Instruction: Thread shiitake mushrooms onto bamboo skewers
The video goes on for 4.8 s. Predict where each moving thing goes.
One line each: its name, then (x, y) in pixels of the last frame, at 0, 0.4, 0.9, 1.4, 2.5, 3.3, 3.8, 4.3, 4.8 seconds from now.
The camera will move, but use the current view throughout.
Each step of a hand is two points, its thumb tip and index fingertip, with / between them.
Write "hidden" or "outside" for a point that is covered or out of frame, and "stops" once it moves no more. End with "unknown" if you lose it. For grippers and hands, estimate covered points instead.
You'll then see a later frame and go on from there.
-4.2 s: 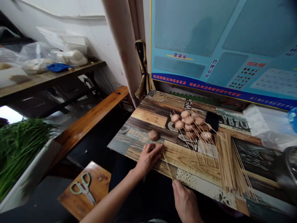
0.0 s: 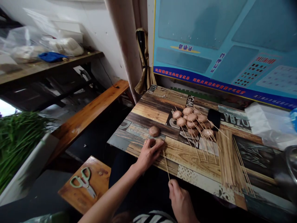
brown shiitake mushroom: (159, 144) (159, 145) (160, 145) (161, 146) (160, 149) (163, 147) stops
brown shiitake mushroom: (154, 131) (154, 131) (154, 131) (154, 131) (157, 134) (156, 135) (157, 135) (158, 135) (159, 136)
bamboo skewer: (168, 173) (168, 175) (168, 174) (166, 167) (168, 163) (171, 157) (169, 151) (167, 150) (170, 150)
left hand: (159, 149)/(164, 142) (159, 151)/(164, 143) (159, 150)/(166, 145) (159, 149)/(162, 138) (157, 139)/(158, 129) (162, 140)/(162, 131) (163, 141)/(161, 132) (160, 140)/(159, 131) (157, 145)/(156, 135)
right hand: (170, 182)/(167, 187) (170, 190)/(167, 196) (170, 182)/(165, 191) (168, 165)/(164, 169) (172, 168)/(168, 173) (177, 163)/(172, 165) (175, 155)/(170, 156) (221, 156)/(215, 155) (246, 164)/(246, 166)

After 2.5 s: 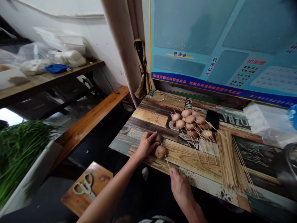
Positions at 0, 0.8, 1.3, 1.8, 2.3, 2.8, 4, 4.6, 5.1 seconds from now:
bamboo skewer: (169, 166) (172, 160) (169, 154) (168, 153) (170, 153) (169, 153) (168, 151) stops
bamboo skewer: hidden hidden hidden hidden hidden (242, 160) (170, 166) (171, 166) (171, 163)
left hand: (158, 142)/(157, 132) (162, 143)/(162, 134) (163, 143)/(161, 134) (160, 143)/(159, 134) (157, 148)/(156, 138) (161, 153)/(160, 141) (162, 152)/(164, 146) (163, 151)/(163, 147) (163, 150)/(160, 137)
right hand: (172, 170)/(169, 176) (178, 165)/(173, 167) (175, 157)/(170, 159) (220, 156)/(215, 155) (248, 164)/(247, 166) (238, 170)/(235, 167) (177, 173)/(172, 175) (179, 174)/(173, 176) (179, 172)/(175, 175)

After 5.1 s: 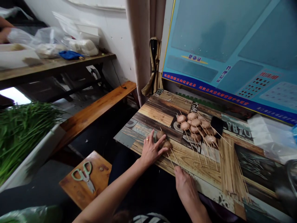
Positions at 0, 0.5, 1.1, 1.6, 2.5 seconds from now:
bamboo skewer: (172, 162) (170, 159) (167, 153) (165, 147) hidden
left hand: (166, 148)/(165, 136) (167, 148)/(165, 135) (167, 148)/(164, 135) (167, 148)/(165, 135) (155, 143)/(156, 136)

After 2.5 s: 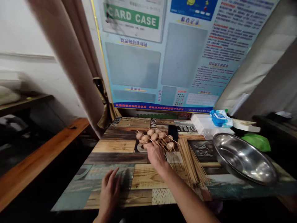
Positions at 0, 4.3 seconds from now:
left hand: (119, 177)/(119, 168) outside
right hand: (148, 147)/(149, 149) outside

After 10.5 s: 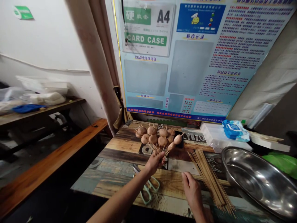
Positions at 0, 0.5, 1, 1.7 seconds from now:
bunch of mushroom skewers: (158, 138) (118, 147) hidden hidden
left hand: (167, 151)/(163, 156) (126, 165)/(123, 172) unknown
right hand: (183, 174)/(180, 177) (162, 192)/(159, 189) unknown

